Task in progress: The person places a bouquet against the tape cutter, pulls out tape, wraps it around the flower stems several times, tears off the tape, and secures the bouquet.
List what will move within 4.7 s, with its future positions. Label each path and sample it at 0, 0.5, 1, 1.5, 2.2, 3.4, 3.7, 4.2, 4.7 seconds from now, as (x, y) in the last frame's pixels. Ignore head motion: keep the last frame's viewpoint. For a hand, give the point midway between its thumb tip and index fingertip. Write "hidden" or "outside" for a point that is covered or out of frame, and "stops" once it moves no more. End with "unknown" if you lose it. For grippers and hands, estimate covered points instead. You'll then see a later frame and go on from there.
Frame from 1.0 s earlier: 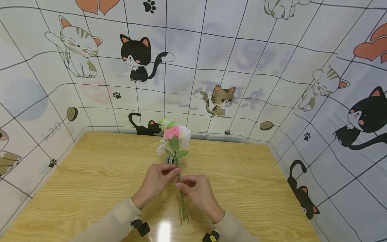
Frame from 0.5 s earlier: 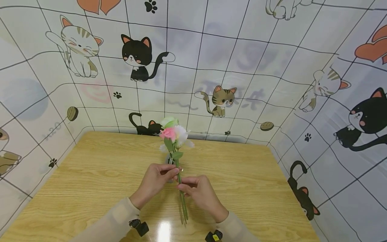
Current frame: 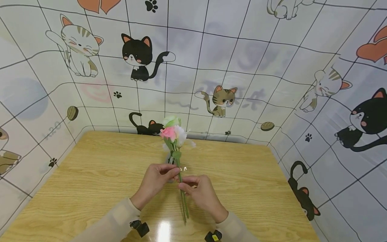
bouquet of artificial flowers: (178, 161) (177, 161) (177, 159) (178, 159) (177, 159) (177, 160) (177, 160) (181, 160) (199, 158)
right hand: (181, 183) (180, 183) (180, 183) (181, 182) (181, 184) (183, 184) (184, 184) (188, 182) (203, 178)

